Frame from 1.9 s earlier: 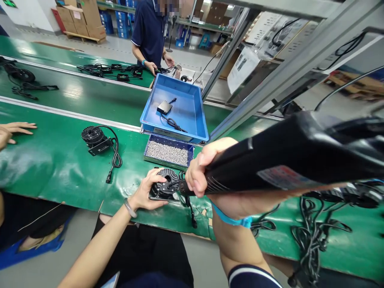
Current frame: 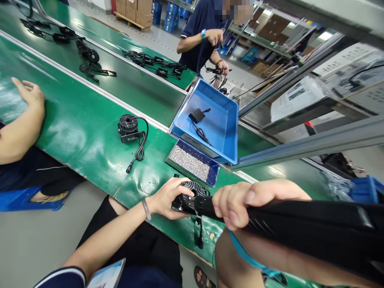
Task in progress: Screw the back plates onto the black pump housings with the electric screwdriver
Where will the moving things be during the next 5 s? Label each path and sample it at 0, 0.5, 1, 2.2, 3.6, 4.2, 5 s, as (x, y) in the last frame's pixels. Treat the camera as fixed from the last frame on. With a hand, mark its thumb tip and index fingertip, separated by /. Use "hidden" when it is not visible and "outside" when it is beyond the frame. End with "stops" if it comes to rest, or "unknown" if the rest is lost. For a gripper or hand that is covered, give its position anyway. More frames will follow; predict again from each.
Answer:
black electric screwdriver: (300, 224) (289, 176) (272, 187) (333, 200) (276, 135) stops
black pump housing with cord: (189, 198) (188, 199) (189, 198) (210, 208) (207, 204) (232, 250) (290, 227)
left hand: (188, 216)/(192, 194) (198, 215)/(199, 198) (198, 217)/(200, 199) (186, 204)/(202, 188) (187, 197)/(191, 169) (171, 223)/(178, 247) (182, 229)/(196, 238)
right hand: (341, 251)/(257, 208) (326, 183)/(257, 150) (269, 186)/(231, 170) unknown

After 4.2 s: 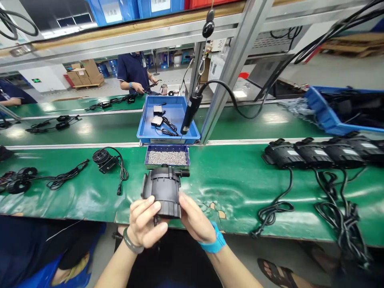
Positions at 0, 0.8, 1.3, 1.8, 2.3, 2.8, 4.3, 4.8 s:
black pump housing with cord: (164, 192) (239, 162) (260, 157) stops
black pump housing with cord: (105, 160) (105, 160) (105, 160) (110, 167) (151, 178) (166, 187) (166, 183) (166, 183)
left hand: (162, 214)/(164, 226) (175, 215)/(188, 215) (104, 178)/(91, 170) (121, 172)/(105, 164) (159, 193)/(143, 169) (171, 202)/(166, 181) (153, 159)/(154, 163) (149, 185)/(148, 184)
right hand: (176, 194)/(164, 187) (237, 164)/(242, 160) unknown

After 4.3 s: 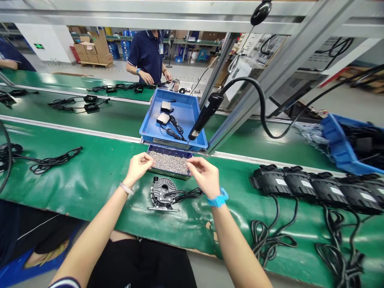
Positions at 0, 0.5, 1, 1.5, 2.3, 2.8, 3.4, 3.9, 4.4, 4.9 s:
black electric screwdriver: (206, 114) (206, 114) (206, 114) (206, 114) (206, 114) (206, 114) (206, 114) (206, 114) (206, 114) (240, 124)
left hand: (153, 160)/(153, 164) (145, 190)/(143, 187) (151, 197)/(149, 197) (155, 197)/(157, 200) (159, 169)/(160, 168) (160, 158)/(161, 166) (155, 182)/(156, 182) (157, 187)/(161, 187) (152, 194)/(164, 184) (168, 221)/(164, 189)
right hand: (188, 165)/(186, 164) (180, 200)/(179, 203) (180, 203)/(175, 201) (184, 205)/(173, 201) (170, 172)/(174, 172) (176, 178)/(179, 182) (176, 188)/(175, 187) (182, 195)/(173, 188) (205, 139)/(219, 123) (218, 133)/(233, 114)

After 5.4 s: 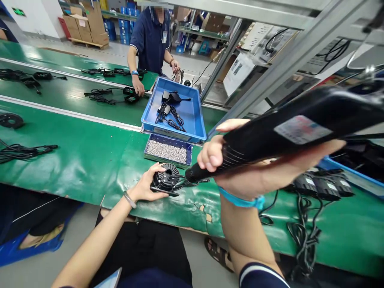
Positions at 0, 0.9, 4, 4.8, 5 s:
black electric screwdriver: (276, 140) (250, 147) hidden (208, 147) (240, 141)
black pump housing with cord: (166, 179) (165, 180) (179, 188) (179, 186) (175, 182)
left hand: (167, 195)/(164, 170) (167, 199)/(163, 172) (182, 197)/(175, 181) (179, 194)/(173, 179) (183, 193)/(171, 174)

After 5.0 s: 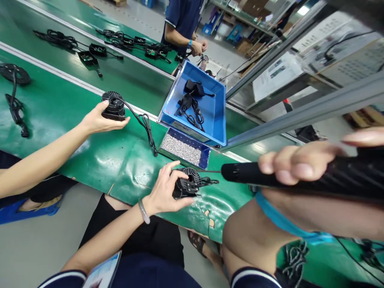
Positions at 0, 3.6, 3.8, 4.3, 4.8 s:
black electric screwdriver: (312, 174) (261, 111) stops
black pump housing with cord: (187, 183) (255, 180) stops
black pump housing with cord: (114, 106) (114, 111) (111, 119) (150, 174) (183, 181)
left hand: (197, 199)/(188, 177) (120, 119)/(110, 101) (118, 128)/(105, 115) (145, 188)/(123, 155) (175, 191)/(175, 171)

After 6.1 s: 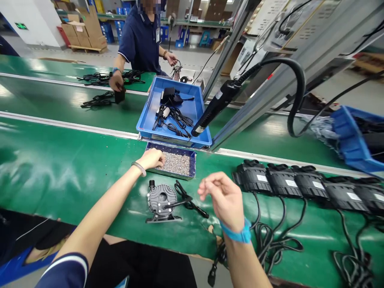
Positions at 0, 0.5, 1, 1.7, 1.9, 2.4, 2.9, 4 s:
left hand: (161, 164)/(162, 165) (147, 176)/(148, 172) (153, 208)/(153, 209) (146, 186)/(143, 189) (154, 164)/(155, 164) (160, 163)/(161, 166) (153, 186)/(154, 185) (167, 230)/(164, 203)
right hand: (202, 182)/(200, 186) (179, 208)/(176, 212) (180, 204)/(178, 205) (196, 201)/(197, 199) (186, 162)/(183, 166) (174, 172)/(178, 171) (182, 173)/(181, 176) (171, 190)/(170, 194)

